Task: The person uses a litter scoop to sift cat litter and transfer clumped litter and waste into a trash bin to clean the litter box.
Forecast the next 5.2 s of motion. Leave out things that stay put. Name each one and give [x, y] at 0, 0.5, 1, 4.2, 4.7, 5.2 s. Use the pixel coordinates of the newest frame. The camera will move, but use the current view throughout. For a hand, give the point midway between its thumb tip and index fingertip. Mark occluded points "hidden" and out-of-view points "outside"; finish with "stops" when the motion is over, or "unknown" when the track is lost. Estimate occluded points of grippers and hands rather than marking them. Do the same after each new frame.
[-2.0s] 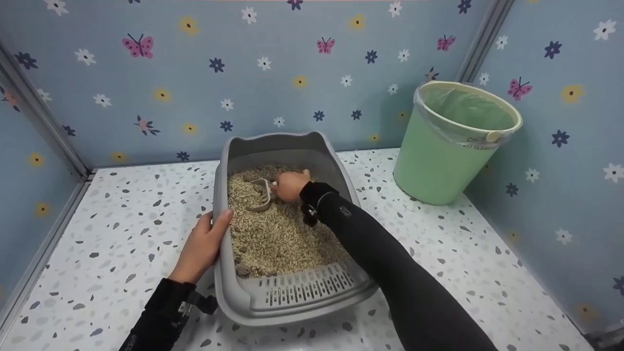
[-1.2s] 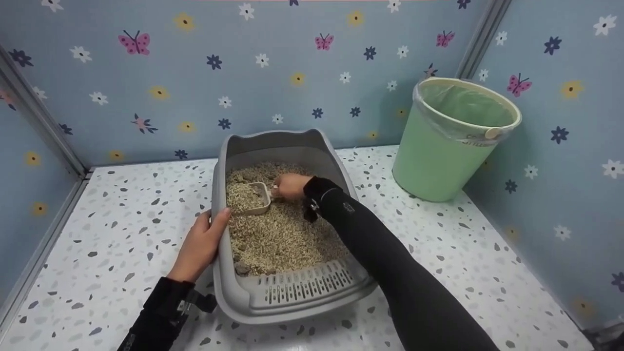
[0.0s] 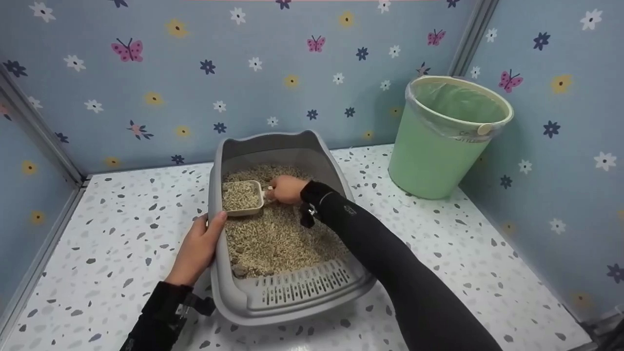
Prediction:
white slotted litter scoop: [246, 197] [259, 178] [289, 158] [294, 171] [296, 189] [299, 178]
bunch of grayish litter clumps: hidden [259, 178] [290, 160] [296, 177] [298, 195] [302, 184]
right hand: [264, 190] [280, 187] [304, 175] [307, 194] [306, 201] [313, 201]

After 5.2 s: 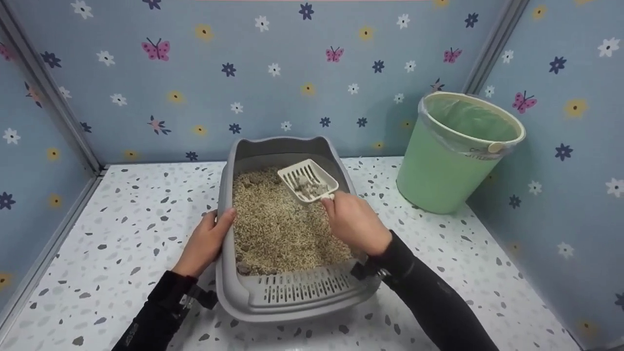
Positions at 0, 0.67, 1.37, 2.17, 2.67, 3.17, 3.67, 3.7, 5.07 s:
white slotted litter scoop: [309, 181] [323, 170] [337, 158] [449, 99] [458, 107] [459, 106] [452, 103] [451, 103] [314, 167]
bunch of grayish litter clumps: [311, 187] [324, 175] [338, 163] [447, 104] [455, 114] [452, 119] hidden hidden hidden

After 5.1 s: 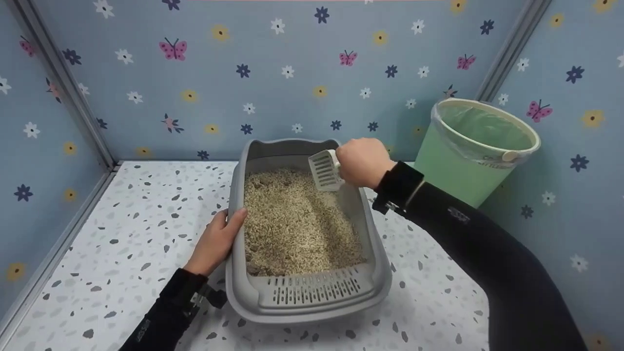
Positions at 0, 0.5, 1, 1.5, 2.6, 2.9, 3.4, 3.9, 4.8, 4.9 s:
white slotted litter scoop: [326, 170] [326, 179] [321, 180] [315, 180] [289, 181] [285, 182] [279, 180] [275, 181] [267, 186] [267, 186]
right hand: [344, 162] [330, 154] [323, 152] [317, 152] [294, 168] [289, 168] [284, 166] [281, 168] [281, 179] [281, 179]

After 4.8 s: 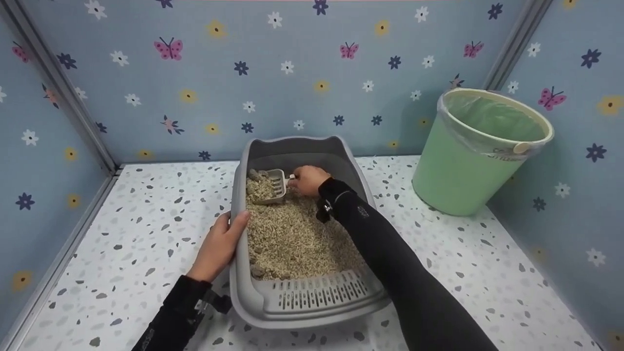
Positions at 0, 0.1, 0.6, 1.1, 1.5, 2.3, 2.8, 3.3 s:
white slotted litter scoop: [270, 186] [270, 186] [268, 187] [268, 188] [268, 188] [295, 165] [318, 191] [323, 202]
bunch of grayish litter clumps: [257, 182] [258, 182] [261, 185] [261, 187] [261, 187] [297, 164] [321, 191] [327, 202]
right hand: [284, 178] [284, 178] [286, 181] [285, 182] [289, 181] [318, 177] [338, 208] [341, 223]

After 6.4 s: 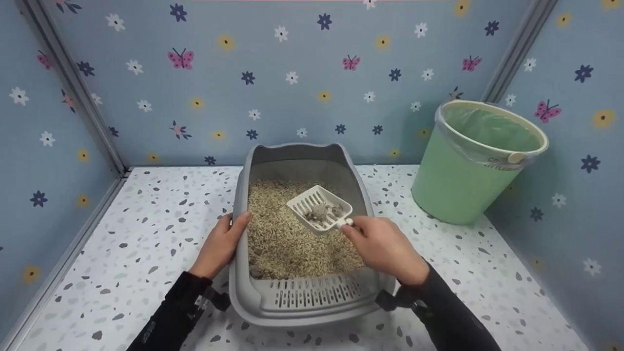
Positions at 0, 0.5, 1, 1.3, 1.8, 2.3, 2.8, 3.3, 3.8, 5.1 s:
white slotted litter scoop: hidden [316, 204] [334, 190] [366, 164] [407, 139] [444, 117] [474, 113] [478, 121] [475, 118] [338, 164]
bunch of grayish litter clumps: hidden [319, 209] [335, 196] [370, 169] [410, 145] [444, 121] [475, 119] [474, 129] [475, 130] hidden

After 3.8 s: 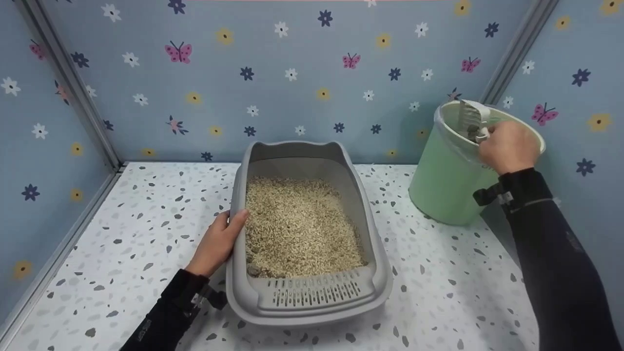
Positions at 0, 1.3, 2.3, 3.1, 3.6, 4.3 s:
white slotted litter scoop: [474, 120] [337, 163] [291, 204] stops
gray plastic litter box: [304, 234] [304, 234] [304, 234] [304, 234] [304, 234] [290, 237]
right hand: [481, 142] [357, 173] [306, 222] [354, 174] [355, 200] [353, 225]

